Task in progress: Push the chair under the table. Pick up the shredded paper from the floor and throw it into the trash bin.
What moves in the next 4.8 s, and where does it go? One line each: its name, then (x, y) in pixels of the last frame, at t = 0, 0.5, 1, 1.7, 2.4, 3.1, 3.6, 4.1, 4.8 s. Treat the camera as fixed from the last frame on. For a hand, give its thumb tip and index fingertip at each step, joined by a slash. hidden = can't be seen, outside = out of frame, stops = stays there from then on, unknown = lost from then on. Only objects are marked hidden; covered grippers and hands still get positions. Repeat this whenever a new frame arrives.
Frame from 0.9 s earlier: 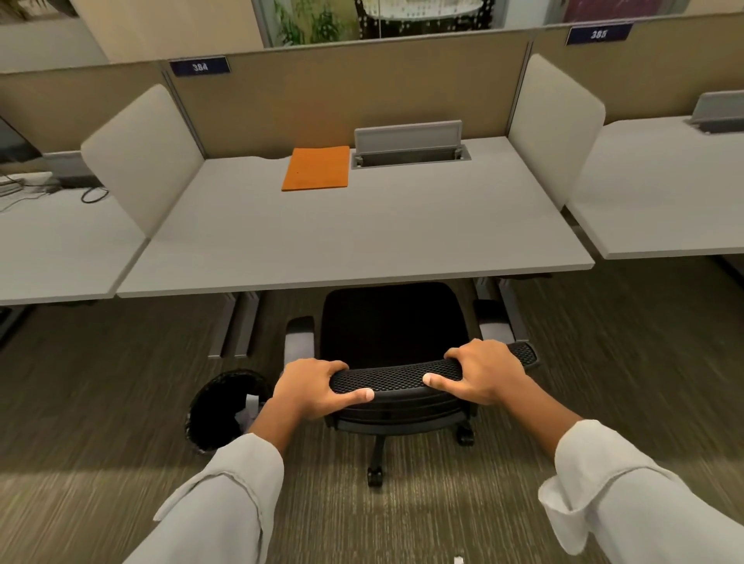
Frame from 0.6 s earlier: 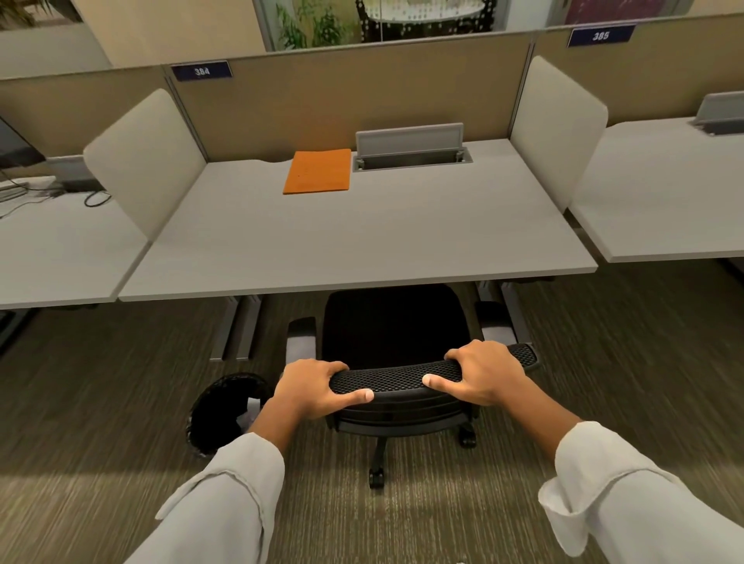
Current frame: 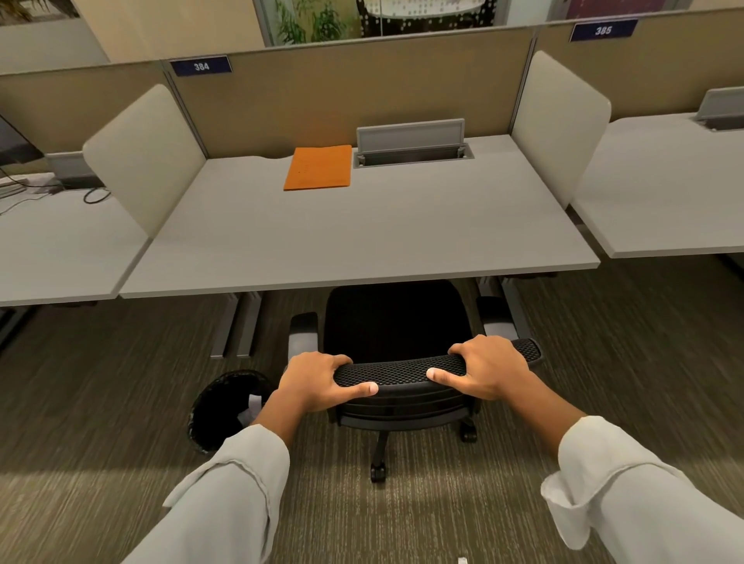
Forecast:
black mesh office chair: (401, 374) (401, 380) (383, 353) stops
small white paper scrap: (463, 561) (463, 561) (463, 561) (463, 561) (463, 561) outside outside (487, 523) (220, 477)
left hand: (372, 385)/(352, 358) (374, 386)/(344, 374) (426, 470)/(425, 430) outside outside outside outside (482, 521)/(479, 510) (224, 483)/(217, 483)
right hand: (429, 371)/(450, 352) (435, 370)/(456, 356) (473, 468)/(472, 420) outside outside outside outside (482, 525)/(486, 529) (231, 484)/(231, 478)

